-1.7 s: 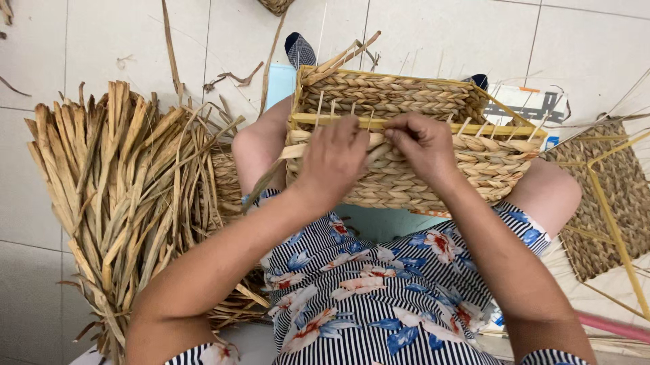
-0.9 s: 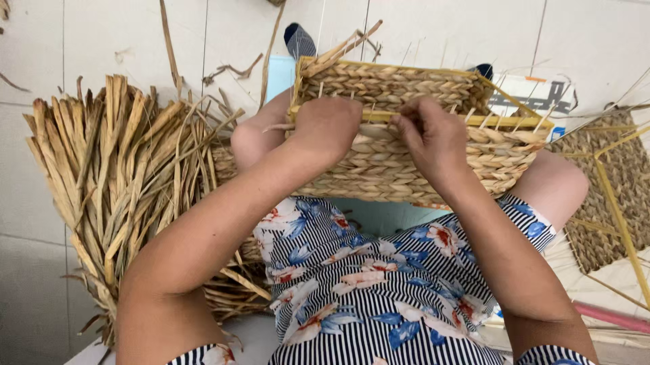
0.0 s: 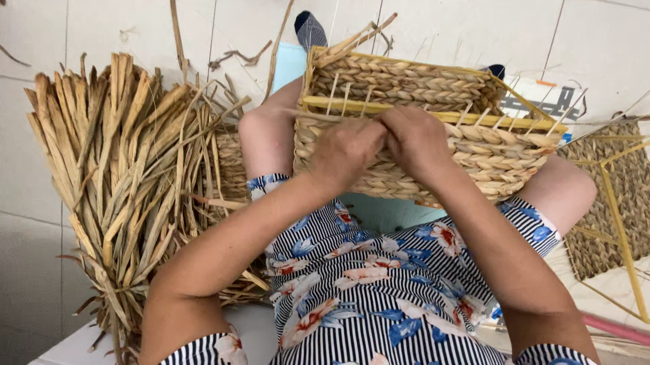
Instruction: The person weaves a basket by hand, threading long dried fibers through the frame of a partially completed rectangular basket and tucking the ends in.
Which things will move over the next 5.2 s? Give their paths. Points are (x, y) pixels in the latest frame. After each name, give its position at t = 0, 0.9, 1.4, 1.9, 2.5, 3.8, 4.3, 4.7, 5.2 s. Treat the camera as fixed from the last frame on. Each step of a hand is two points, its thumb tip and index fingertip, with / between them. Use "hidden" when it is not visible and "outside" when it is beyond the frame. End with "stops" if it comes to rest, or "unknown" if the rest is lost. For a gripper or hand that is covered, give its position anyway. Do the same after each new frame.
rectangular woven basket with yellow frame: (421, 130) (394, 144) (392, 137) (394, 141) (401, 147) (436, 137) (444, 140) (445, 140) (441, 136)
golden dried fiber strand: hidden hidden (226, 163) (233, 177) (362, 155) (301, 151) (277, 159) (349, 147) (345, 172)
long pale greenish-tan fiber strand: (223, 204) (327, 182) (340, 183) (336, 186) (332, 194) (392, 154) (394, 136) (365, 127) (343, 56)
short brownish fiber strand: (320, 117) (332, 129) (350, 128) (363, 124) (329, 142) (312, 132) hidden hidden hidden
left hand: (379, 136)/(376, 135) (181, 182)/(187, 180) (229, 187)/(227, 186) (233, 194)/(235, 192) (284, 178)/(284, 180) (395, 137)/(393, 129) (357, 140)/(357, 132) (349, 130)/(337, 125) (386, 129)/(384, 126)
right hand: (387, 129)/(383, 122) (392, 121)/(389, 119) (419, 147)/(420, 148) (408, 150)/(409, 153) (440, 140)/(440, 142) (409, 140)/(408, 134) (409, 127)/(412, 124) (381, 140)/(388, 132) (396, 133)/(403, 128)

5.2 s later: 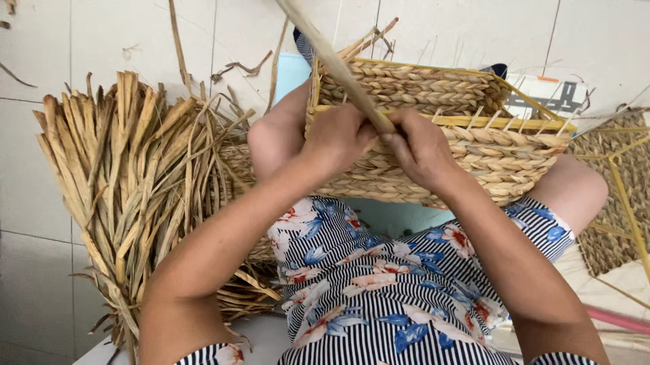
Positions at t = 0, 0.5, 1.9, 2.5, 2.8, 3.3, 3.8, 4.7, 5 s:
golden dried fiber strand: (339, 175) (336, 200) (312, 131) (265, 151) (277, 150) (264, 149) (250, 148) (312, 132) (332, 127)
long pale greenish-tan fiber strand: (330, 61) (273, 136) hidden (337, 163) (349, 146) (236, 141) (283, 96) (277, 137) (229, 142)
left hand: (377, 130)/(374, 127) (348, 135)/(350, 128) (364, 135)/(356, 132) (336, 139)/(334, 132) (334, 159)/(332, 144) (306, 133)/(307, 125) (341, 131)/(338, 126) (329, 155)/(328, 147) (309, 118)/(304, 106)
right hand: (387, 133)/(393, 129) (378, 132)/(372, 124) (372, 132)/(376, 124) (364, 126)/(361, 119) (364, 120)/(361, 117) (341, 134)/(346, 124) (359, 130)/(362, 123) (353, 116)/(348, 111) (356, 113)/(358, 108)

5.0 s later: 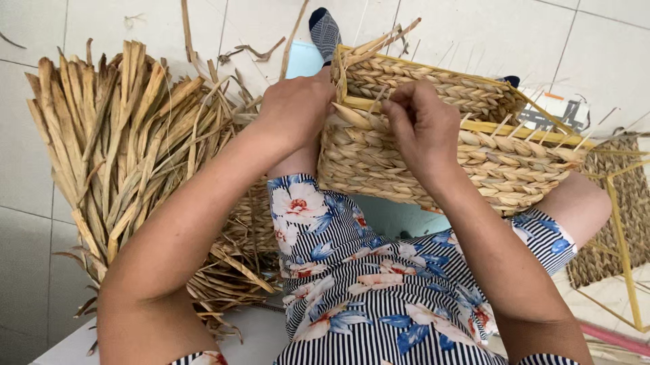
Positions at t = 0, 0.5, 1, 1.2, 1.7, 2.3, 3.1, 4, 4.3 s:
golden dried fiber strand: (350, 116) (264, 77) (302, 100) (310, 77) (308, 99) (331, 131) (462, 136) (265, 89) (263, 85)
long pale greenish-tan fiber strand: (246, 119) (329, 117) (319, 167) stops
left hand: (330, 103)/(326, 90) (320, 111)/(309, 117) (351, 113)/(355, 98) (360, 110)/(356, 106) (341, 104)/(342, 91) (343, 104)/(336, 98) (312, 94)/(314, 58) (203, 76)/(214, 89) (343, 115)/(344, 97)
right hand: (383, 103)/(386, 99) (353, 120)/(362, 114) (358, 115)/(365, 112) (366, 123)/(371, 104) (356, 115)/(363, 109) (359, 112)/(363, 108) (425, 116)/(413, 120) (366, 110)/(364, 86) (376, 114)/(364, 86)

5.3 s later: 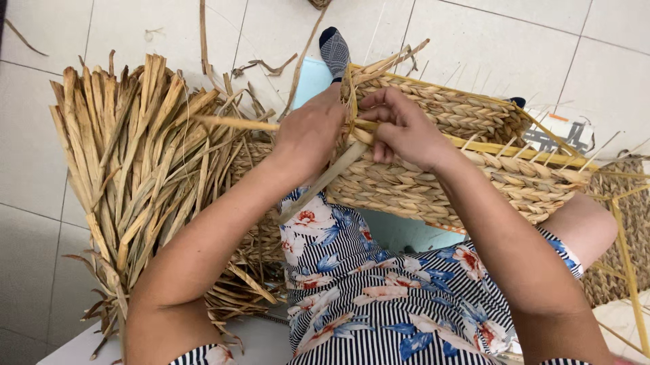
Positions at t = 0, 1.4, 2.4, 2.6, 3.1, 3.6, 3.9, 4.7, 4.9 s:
rectangular woven basket with yellow frame: (455, 149) (453, 152) (436, 163) (439, 164) (436, 160) (439, 159) (431, 158) (442, 163) (437, 160)
golden dried fiber strand: (249, 124) (299, 127) (459, 233) (466, 225) (444, 233) (462, 234) (446, 228) (480, 164) (469, 121)
long pale greenish-tan fiber strand: (325, 178) (302, 88) (450, 154) (465, 132) (513, 133) (387, 161) (489, 171) (453, 173) (429, 170)
left hand: (329, 127)/(337, 120) (337, 168)/(337, 159) (377, 187)/(351, 153) (446, 224)/(451, 206) (517, 177)/(511, 171) (473, 174)/(467, 170) (474, 170)/(476, 164) (469, 167)/(451, 150) (440, 102)/(435, 85)
right hand: (381, 130)/(368, 103) (354, 113)/(358, 108) (513, 184)/(517, 180) (518, 176)/(520, 172) (515, 167)/(525, 165) (515, 173)/(515, 166) (501, 161)/(496, 157) (482, 177)/(487, 171) (486, 170)/(487, 163)

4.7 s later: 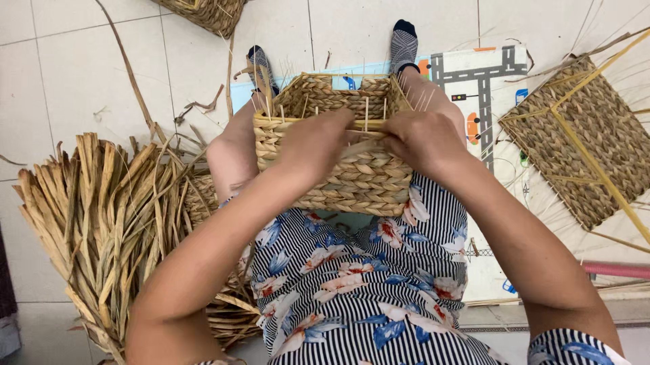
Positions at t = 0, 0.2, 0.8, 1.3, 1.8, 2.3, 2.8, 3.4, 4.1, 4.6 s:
golden dried fiber strand: (364, 134) (325, 99) (297, 106) (261, 123) (266, 127) (256, 160) (343, 156) stops
long pale greenish-tan fiber strand: (350, 150) (327, 155) (371, 166) (300, 140) (306, 114) (312, 87) (360, 85) (355, 175) (382, 154) (404, 137)
left hand: (359, 139)/(339, 129) (290, 92)/(280, 78) (382, 143)/(378, 132) (372, 157)/(358, 141) (354, 139)/(345, 136) (358, 151)/(352, 155) (384, 114)/(378, 112) (374, 131)/(381, 136) (370, 129)/(370, 131) (373, 124)/(382, 122)
right hand: (384, 142)/(388, 135) (386, 134)/(386, 127) (391, 130)/(392, 124) (391, 121)/(393, 115) (367, 139)/(380, 135) (378, 129)/(386, 131) (390, 140)/(398, 131) (386, 142)/(384, 121) (383, 137)/(385, 128) (419, 145)/(426, 119)

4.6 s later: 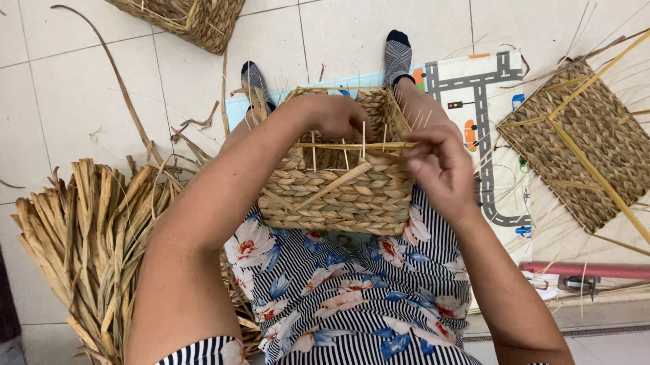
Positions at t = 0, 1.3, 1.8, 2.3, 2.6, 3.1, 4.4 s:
rectangular woven basket with yellow frame: (335, 162) (327, 162) (330, 163) (333, 164) (335, 164) (334, 160) (349, 149)
golden dried fiber strand: (330, 187) (330, 187) (307, 195) (314, 212) (322, 208) (330, 198) (361, 182)
long pale greenish-tan fiber strand: (391, 155) (326, 118) (267, 93) (316, 128) (346, 149) (358, 162) (473, 146)
left hand: (361, 141)/(371, 139) (305, 81)/(269, 22) (362, 113)/(370, 120) (339, 149)/(351, 148) (356, 135)/(362, 145) (340, 134)/(347, 128) (354, 236)/(339, 203)
right hand: (404, 165)/(409, 139) (371, 151)/(381, 124) (338, 182)/(342, 165) (340, 205)/(330, 179) (349, 169)/(345, 156) (370, 176)/(363, 140) (405, 153)/(400, 156)

